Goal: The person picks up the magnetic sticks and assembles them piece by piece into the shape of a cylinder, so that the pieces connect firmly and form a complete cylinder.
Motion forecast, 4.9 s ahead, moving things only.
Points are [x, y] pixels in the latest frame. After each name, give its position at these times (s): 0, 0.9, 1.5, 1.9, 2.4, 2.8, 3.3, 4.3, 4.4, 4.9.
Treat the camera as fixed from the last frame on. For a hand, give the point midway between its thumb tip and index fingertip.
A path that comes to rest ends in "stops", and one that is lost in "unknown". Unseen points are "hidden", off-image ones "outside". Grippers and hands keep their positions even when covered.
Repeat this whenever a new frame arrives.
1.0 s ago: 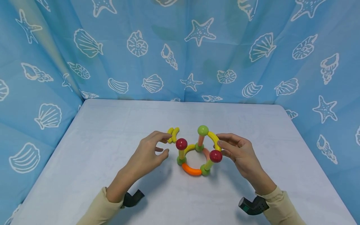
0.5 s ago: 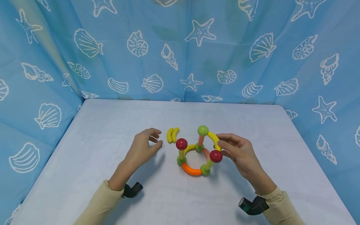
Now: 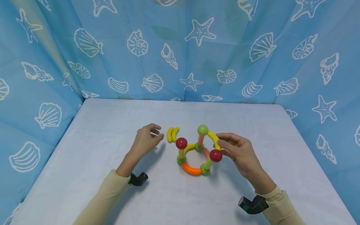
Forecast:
curved yellow magnetic stick: [169, 134] [170, 134] [167, 135] [164, 135] [164, 132] [167, 129] [175, 126] [184, 128] [184, 129] [188, 131]
left hand: [166, 131] [174, 129] [173, 132] [171, 131] [171, 128] [174, 126] [181, 123] [190, 126] [190, 127] [192, 129]

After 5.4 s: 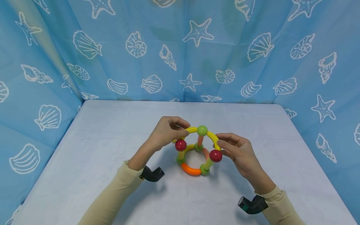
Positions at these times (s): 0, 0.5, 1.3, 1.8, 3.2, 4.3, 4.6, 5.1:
colorful magnetic stick and ball frame: [199, 151] [198, 151] [198, 151] [197, 150] [204, 146] stops
curved yellow magnetic stick: [187, 131] [187, 130] [187, 130] [187, 130] [205, 123] stops
left hand: [191, 129] [191, 129] [177, 145] [183, 159] [190, 141] [172, 131] [175, 132] [178, 133]
right hand: [218, 137] [218, 136] [223, 139] [213, 122] [220, 130] stops

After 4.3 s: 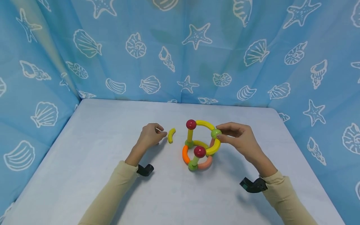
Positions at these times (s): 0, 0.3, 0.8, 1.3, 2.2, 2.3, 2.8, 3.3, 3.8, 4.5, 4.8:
curved yellow magnetic stick: [170, 135] [170, 135] [171, 134] [171, 135] [165, 141] [165, 142] [166, 144] [169, 142] [179, 144] [170, 146] [171, 145]
left hand: [169, 131] [172, 132] [175, 133] [176, 133] [171, 138] [172, 139] [173, 139] [176, 137] [179, 137] [175, 144] [177, 144]

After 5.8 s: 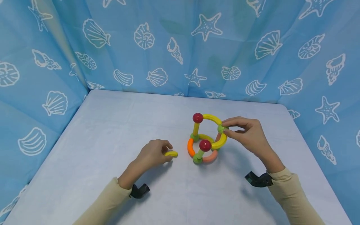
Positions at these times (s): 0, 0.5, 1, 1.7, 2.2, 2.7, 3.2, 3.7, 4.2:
curved yellow magnetic stick: [169, 154] [172, 154] [170, 149] [172, 132] [183, 131] [189, 130] [191, 130] [192, 131] hidden
left hand: [175, 153] [178, 154] [178, 145] [178, 126] [188, 125] [193, 125] stops

